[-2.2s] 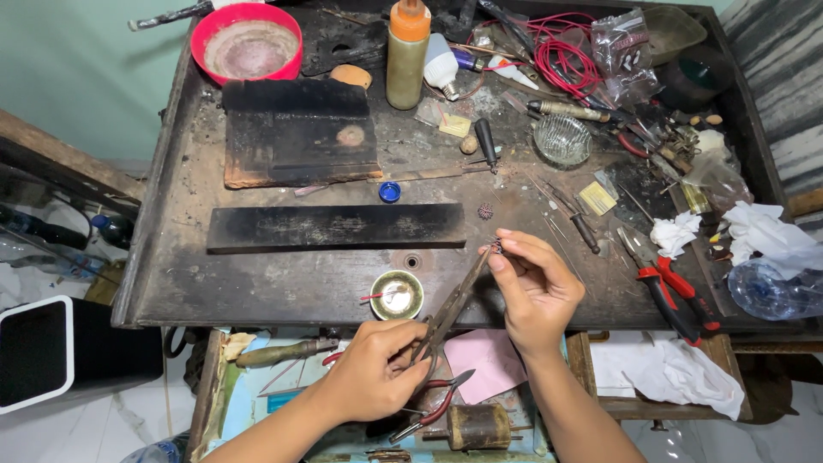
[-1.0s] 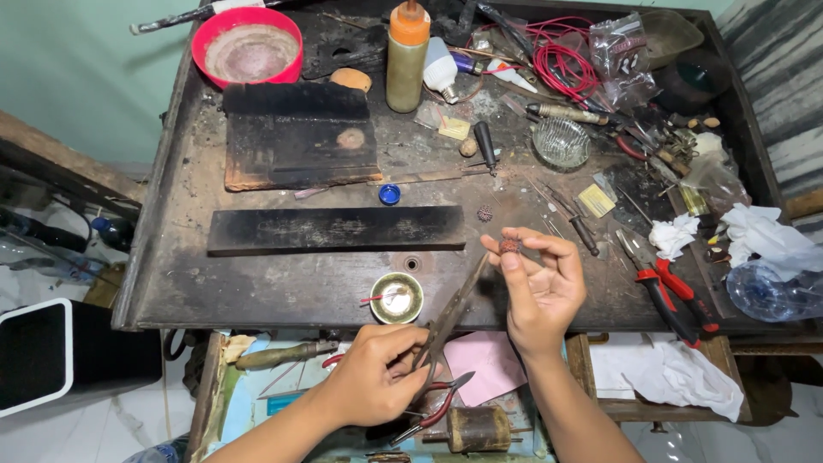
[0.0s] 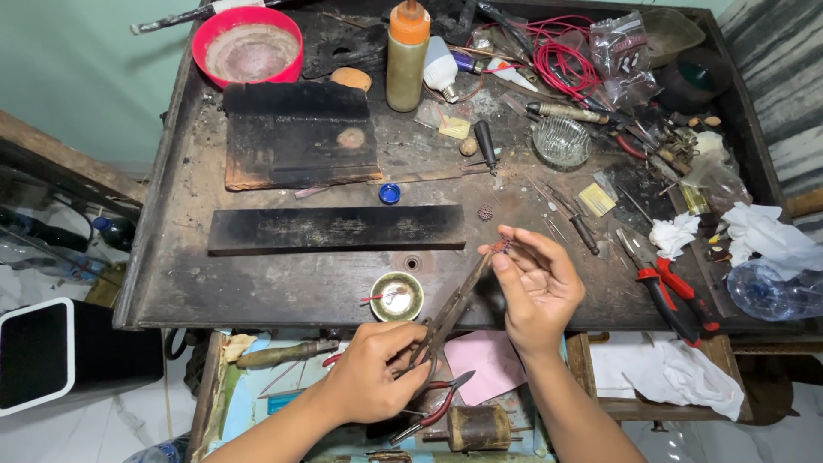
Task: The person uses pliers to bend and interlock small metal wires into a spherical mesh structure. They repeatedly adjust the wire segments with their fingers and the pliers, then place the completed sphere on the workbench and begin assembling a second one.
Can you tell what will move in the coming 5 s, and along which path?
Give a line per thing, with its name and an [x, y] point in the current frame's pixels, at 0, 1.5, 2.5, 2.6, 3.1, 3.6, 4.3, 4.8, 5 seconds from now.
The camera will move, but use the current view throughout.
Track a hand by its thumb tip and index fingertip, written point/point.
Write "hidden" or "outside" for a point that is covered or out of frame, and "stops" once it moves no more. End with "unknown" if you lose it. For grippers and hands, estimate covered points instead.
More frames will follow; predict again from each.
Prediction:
left hand: [428, 360]/[410, 365] [426, 357]/[405, 361] [426, 359]/[404, 362] [426, 359]/[404, 362] [426, 356]/[406, 360] [425, 358]/[429, 357] [426, 360]/[431, 352] [425, 359]/[422, 356] [425, 358]/[411, 362]
right hand: [499, 258]/[517, 236] [496, 261]/[503, 245] [497, 261]/[503, 252] [496, 260]/[502, 251] [496, 259]/[503, 250] [497, 257]/[510, 241] [495, 259]/[501, 253] stops

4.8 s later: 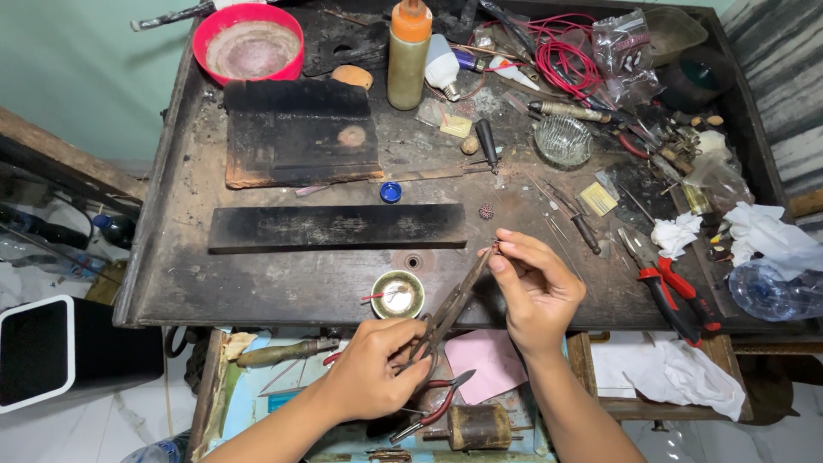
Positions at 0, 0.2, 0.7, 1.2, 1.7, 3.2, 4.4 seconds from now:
dark metal shears: [444, 318] [444, 318] [442, 323] [442, 416] [421, 369] [416, 376] [416, 376]
small copper wire mesh sphere: [498, 246] [498, 246] [503, 244] [506, 238] [487, 249] [448, 274] [451, 274]
small green cup with red brush: [397, 295] [397, 295] [397, 295] [397, 295] [397, 295] [378, 285] [374, 285]
left hand: [426, 358]/[423, 355] [426, 357]/[412, 361] [443, 358]/[433, 363] [399, 433]/[391, 421] [408, 395]/[376, 384] [392, 306]/[379, 256] [454, 396]/[437, 388]
right hand: [496, 258]/[502, 251] [495, 258]/[501, 250] [499, 254]/[506, 247] [507, 248]/[515, 231] [483, 261]/[495, 235] [450, 282]/[443, 264] [482, 293]/[473, 266]

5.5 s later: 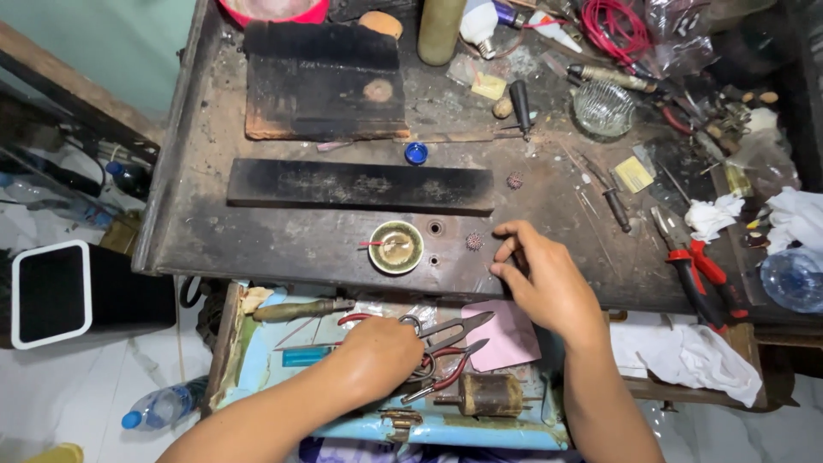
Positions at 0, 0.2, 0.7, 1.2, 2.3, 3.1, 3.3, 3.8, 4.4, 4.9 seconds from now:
small pliers with dark red handles: hidden hidden [426, 375] [450, 288] [434, 296] [432, 289] [389, 250] [425, 276] [440, 280] [436, 284]
pointed cutters with curved red handles: [454, 363] [457, 362] [469, 373] stops
tiny piece of metal wire: hidden hidden hidden hidden hidden hidden hidden [472, 245] [454, 271] [447, 273]
left hand: [384, 352]/[389, 369] [406, 378]/[385, 364] [406, 352]/[400, 361] [421, 295]/[411, 314] [452, 307]/[456, 283] [444, 290]/[441, 272] [418, 261]/[396, 237] [437, 282]/[443, 258] [442, 291]/[447, 258] [441, 291]/[449, 264]
right hand: [500, 265]/[497, 237] [502, 265]/[494, 239] [511, 256]/[498, 242] [499, 265]/[493, 244] [502, 224]/[506, 196] [506, 225]/[508, 200] [539, 211]/[519, 209] [484, 249]/[475, 242] [462, 276]/[481, 257] [456, 282]/[475, 263]

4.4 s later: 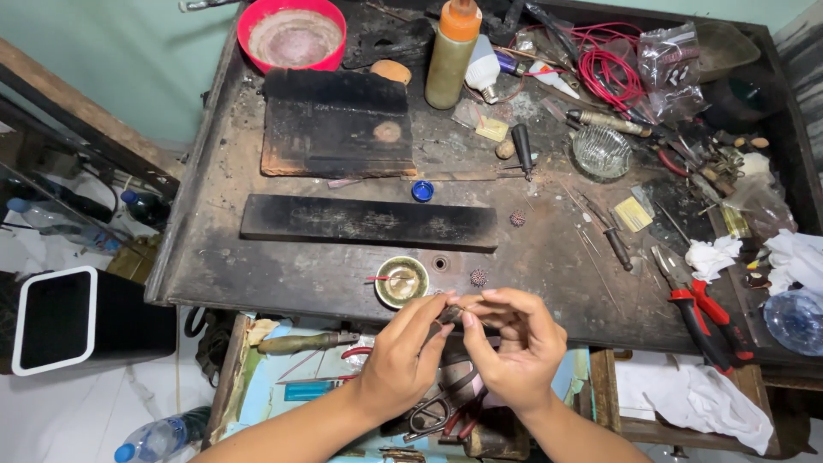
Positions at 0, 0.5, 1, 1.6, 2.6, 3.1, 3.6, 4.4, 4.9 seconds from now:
small pliers with dark red handles: [444, 318] [439, 321] [436, 330] [435, 340] [435, 349] [433, 354] [433, 353] [430, 358] [429, 362]
tiny piece of metal wire: [458, 309] [451, 311] [445, 319] [445, 334] [443, 346] [441, 352] [441, 352] [440, 359] [438, 364]
left hand: [445, 328]/[451, 296] [444, 329]/[452, 302] [438, 332]/[447, 313] [433, 337]/[448, 325] [424, 348]/[446, 333] [451, 353]/[445, 343] [446, 350]/[447, 339] [452, 358]/[440, 350] [449, 355]/[430, 360]
right hand: [465, 314]/[484, 296] [460, 320]/[478, 302] [451, 325]/[450, 320] [449, 339]/[452, 334] [447, 351]/[450, 345] [446, 356]/[450, 350] [447, 354]/[449, 351] [444, 360]/[447, 357] [442, 368]/[444, 366]

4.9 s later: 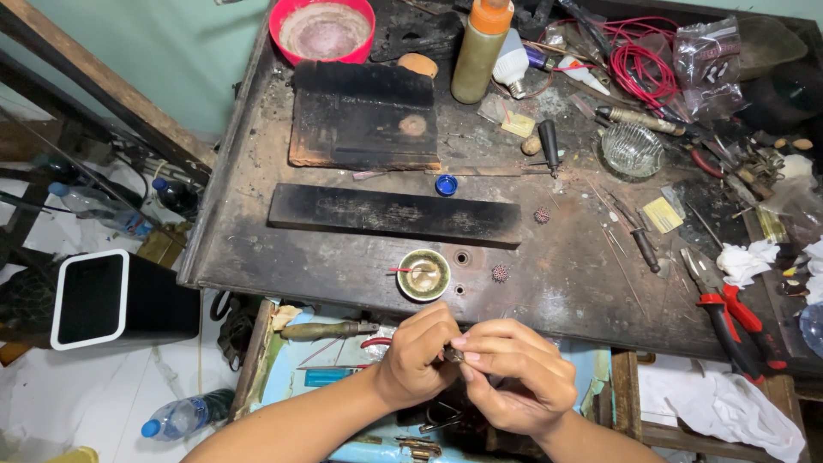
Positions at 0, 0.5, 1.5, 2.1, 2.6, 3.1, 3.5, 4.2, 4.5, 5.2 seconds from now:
small pliers with dark red handles: [451, 354] [452, 355] [447, 374] [444, 375] [443, 379] [445, 378] [445, 346] [460, 330] stops
tiny piece of metal wire: [460, 356] [461, 358] [467, 382] [461, 383] [462, 388] [463, 386] [481, 344] [473, 323] stops
left hand: [471, 348]/[452, 352] [471, 347]/[448, 356] [474, 372]/[443, 376] [472, 374]/[451, 375] [474, 380]/[448, 383] [462, 371]/[448, 381] [477, 361]/[466, 352] [472, 338]/[472, 353] [474, 342]/[479, 350] [474, 340]/[488, 342]
right hand: [465, 360]/[467, 358] [465, 360]/[467, 358] [465, 383]/[473, 377] [461, 385]/[469, 376] [463, 392]/[469, 385] [462, 390]/[470, 383] [485, 350]/[487, 344] [480, 330]/[482, 322] [480, 333]/[477, 327] [477, 333]/[476, 327]

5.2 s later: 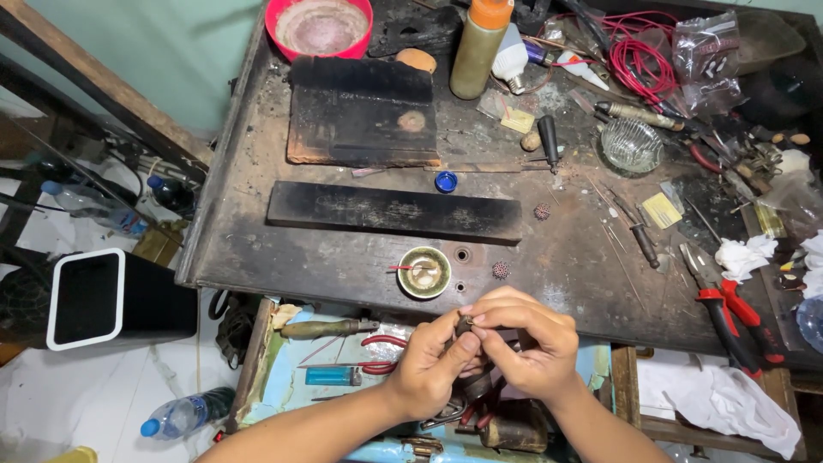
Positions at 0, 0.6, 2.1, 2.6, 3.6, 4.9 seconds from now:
tiny piece of metal wire: [469, 322] [474, 320] [472, 328] [474, 323] [473, 320] [552, 259]
left hand: [475, 337]/[489, 339] [479, 338]/[483, 346] [476, 344]/[485, 351] [478, 341]/[484, 352] [475, 339]/[479, 355] [481, 382]/[473, 369]
right hand: [479, 330]/[477, 324] [484, 325]/[484, 320] [481, 335]/[482, 330] [485, 329]/[487, 322] [487, 326]/[485, 321] [557, 264]/[563, 265]

